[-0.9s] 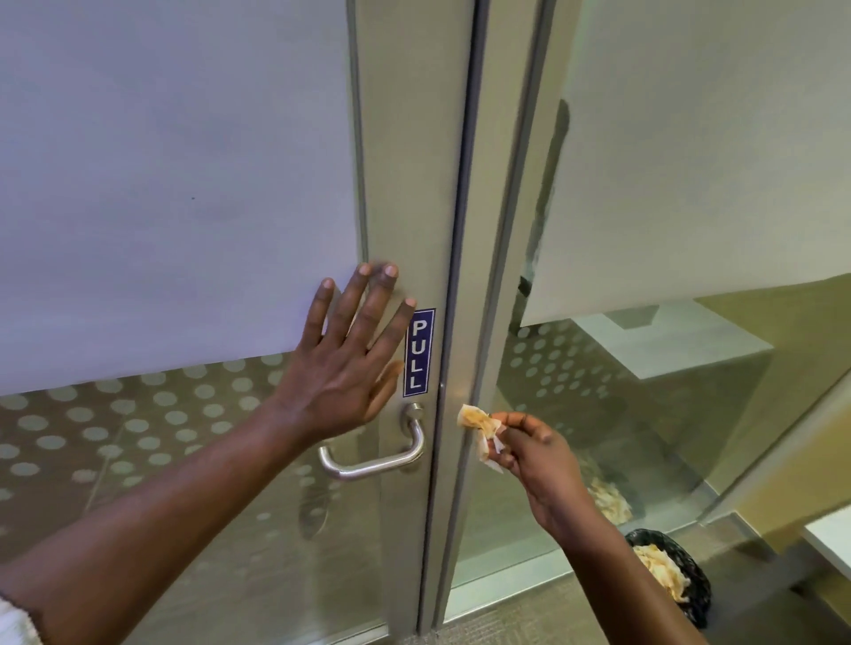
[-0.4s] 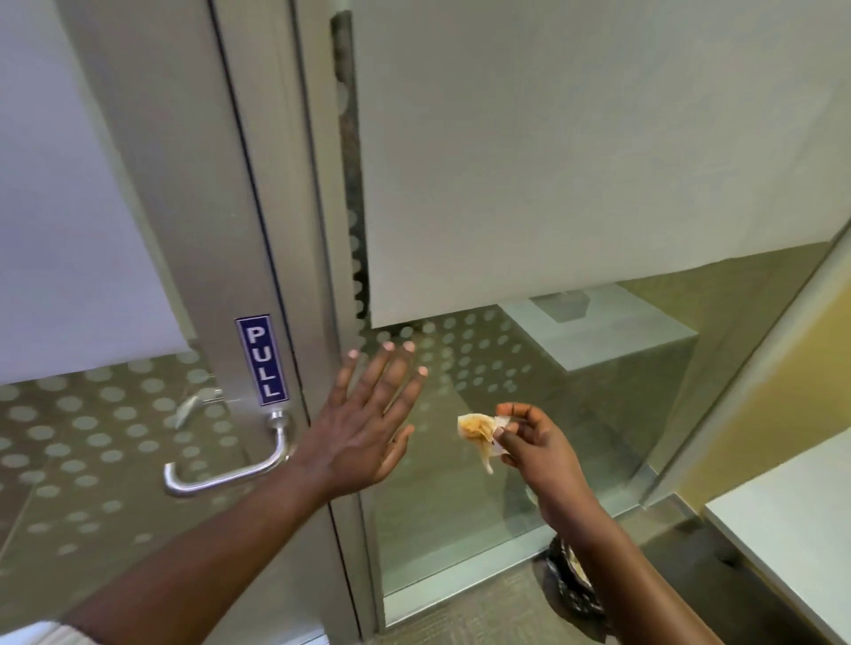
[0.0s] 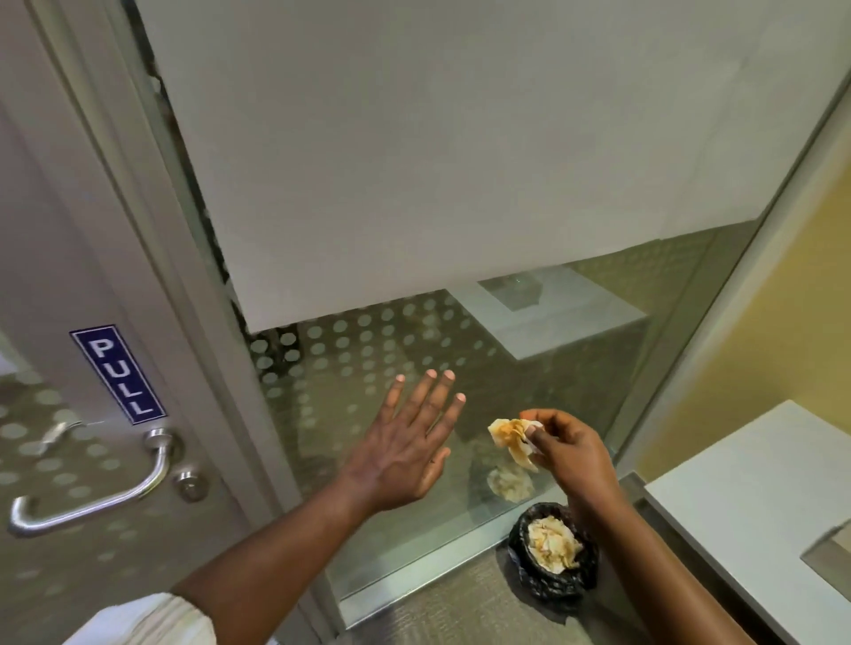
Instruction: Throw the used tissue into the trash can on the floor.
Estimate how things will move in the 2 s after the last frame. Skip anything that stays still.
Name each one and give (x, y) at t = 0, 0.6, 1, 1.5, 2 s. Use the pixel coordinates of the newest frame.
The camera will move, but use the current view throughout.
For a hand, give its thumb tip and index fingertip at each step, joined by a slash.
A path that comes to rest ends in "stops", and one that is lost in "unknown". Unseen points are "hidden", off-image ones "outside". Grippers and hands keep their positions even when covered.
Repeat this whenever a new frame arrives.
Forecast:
crumpled stained tissue: (513, 436) (608, 420) (620, 434) (586, 483) (560, 514)
left hand: (445, 444)/(454, 388) (556, 429)/(566, 387) (578, 430)/(585, 400) (565, 480)/(568, 456) (543, 531)/(544, 507)
right hand: (529, 429)/(521, 421) (625, 414)/(629, 399) (631, 430)/(627, 429) (598, 479)/(599, 479) (572, 515)/(569, 513)

